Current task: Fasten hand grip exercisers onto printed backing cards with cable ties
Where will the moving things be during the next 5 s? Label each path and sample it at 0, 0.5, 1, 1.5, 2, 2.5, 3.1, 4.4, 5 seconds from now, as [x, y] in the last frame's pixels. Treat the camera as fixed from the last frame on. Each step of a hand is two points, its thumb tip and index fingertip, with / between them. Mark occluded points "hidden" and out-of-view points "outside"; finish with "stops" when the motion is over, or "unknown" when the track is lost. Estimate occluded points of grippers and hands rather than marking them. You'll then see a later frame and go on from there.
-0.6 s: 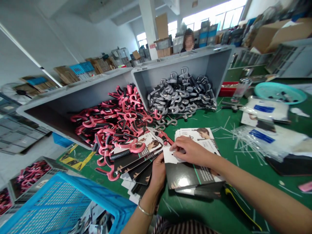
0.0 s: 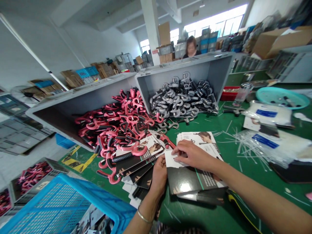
printed backing card: [191, 170] [192, 174] [198, 170] stops
grey hand grip exerciser: [184, 120] [184, 120] [185, 118] [208, 119] [221, 154] [201, 159] [202, 163] [200, 165] [199, 164]
white cable tie: [174, 157] [180, 153] hidden hidden hidden hidden hidden hidden hidden
left hand: [175, 162]/[172, 154] [172, 151]/[171, 147] [180, 163]/[172, 149] [168, 163]/[165, 150] [195, 149]/[205, 134] [190, 159]/[189, 152] [200, 154]/[204, 153] [199, 157]/[205, 156] [198, 158]/[203, 156]
right hand: [176, 158]/[174, 156] [187, 146]/[184, 147] [190, 122]/[190, 120] [211, 119]/[213, 120] [221, 134]/[215, 135] [211, 164]/[206, 155] [202, 162]/[201, 164] stops

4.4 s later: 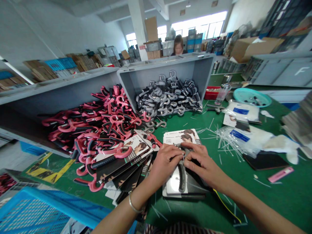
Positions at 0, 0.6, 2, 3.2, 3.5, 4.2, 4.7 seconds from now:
grey hand grip exerciser: [183, 164] [183, 163] [177, 153] [173, 159] [174, 159] [179, 158] [179, 158]
left hand: [183, 156]/[189, 154] [182, 156]/[187, 154] [187, 177]/[187, 170] [164, 173]/[167, 169] [168, 172]/[172, 172] [172, 172]/[174, 170] [172, 172]/[173, 165]
right hand: [185, 162]/[186, 166] [185, 160]/[185, 164] [181, 149]/[178, 143] [181, 176]/[179, 179] [182, 177]/[179, 178] [185, 171]/[188, 177] [184, 172]/[186, 178]

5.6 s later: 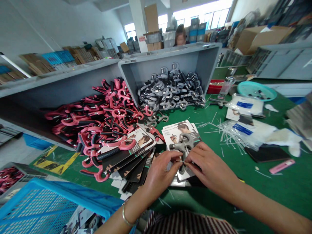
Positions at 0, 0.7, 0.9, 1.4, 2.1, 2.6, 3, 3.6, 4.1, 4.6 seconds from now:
printed backing card: [187, 158] [187, 158] [187, 156] [188, 153] [190, 156] [189, 156] [190, 155] [190, 156] [176, 156] [126, 141]
grey hand grip exerciser: [184, 148] [185, 146] [183, 145] [182, 145] [192, 150] [190, 149] [190, 150] [189, 149] [176, 151] [123, 140]
yellow and black cutting pliers: [227, 192] [227, 192] [227, 192] [219, 180] [220, 157] [205, 152] [207, 163] [194, 154] [212, 170] [237, 192]
left hand: [180, 163]/[182, 155] [183, 171]/[179, 152] [177, 167]/[175, 154] [171, 155]/[166, 147] [180, 146]/[177, 138] [178, 147]/[176, 140] [177, 146]/[177, 140] [177, 145]/[176, 140] [160, 143]/[162, 137] [116, 138]/[120, 140]
right hand: [186, 161]/[188, 165] [187, 160]/[187, 162] [185, 160]/[185, 163] [222, 187]/[224, 167] [228, 161]/[216, 143] [218, 153]/[203, 143] [216, 160]/[202, 150] [205, 153]/[186, 142] unknown

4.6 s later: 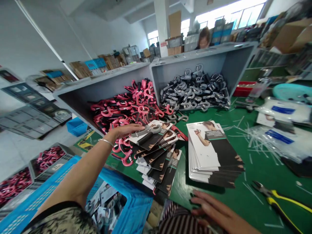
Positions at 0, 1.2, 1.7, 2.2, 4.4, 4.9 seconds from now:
printed backing card: [150, 135] [119, 170] hidden hidden hidden hidden
grey hand grip exerciser: [150, 132] [114, 169] hidden hidden hidden hidden
pile of carded hand grips: [157, 156] [139, 174] hidden hidden hidden hidden
printed backing card: [214, 146] [214, 146] [214, 146] [214, 146] [215, 145] [204, 150]
left hand: [146, 129]/[147, 132] [98, 176]/[112, 178] unknown

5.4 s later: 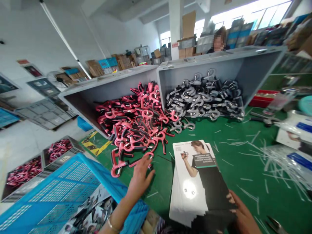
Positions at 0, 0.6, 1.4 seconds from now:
stack of printed backing cards: [201, 187] [207, 194] [207, 194]
printed backing card: [200, 179] [205, 183] [205, 183]
left hand: [156, 171]/[156, 160] [155, 155]/[151, 149] [200, 169]/[216, 158]
right hand: [224, 198]/[218, 188] [250, 167]/[245, 164] [228, 156]/[224, 159]

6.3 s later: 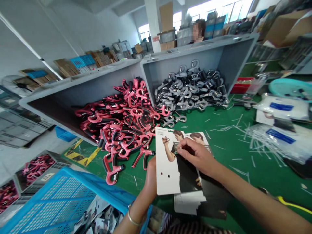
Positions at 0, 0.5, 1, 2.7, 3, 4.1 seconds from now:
printed backing card: [177, 161] [178, 161] [173, 162] [195, 161] [192, 161] [206, 168]
right hand: [180, 151]/[179, 152] [183, 153]/[176, 156] [177, 156]/[179, 157] [229, 124]/[225, 128] [232, 131]/[229, 130] [223, 143]/[212, 138]

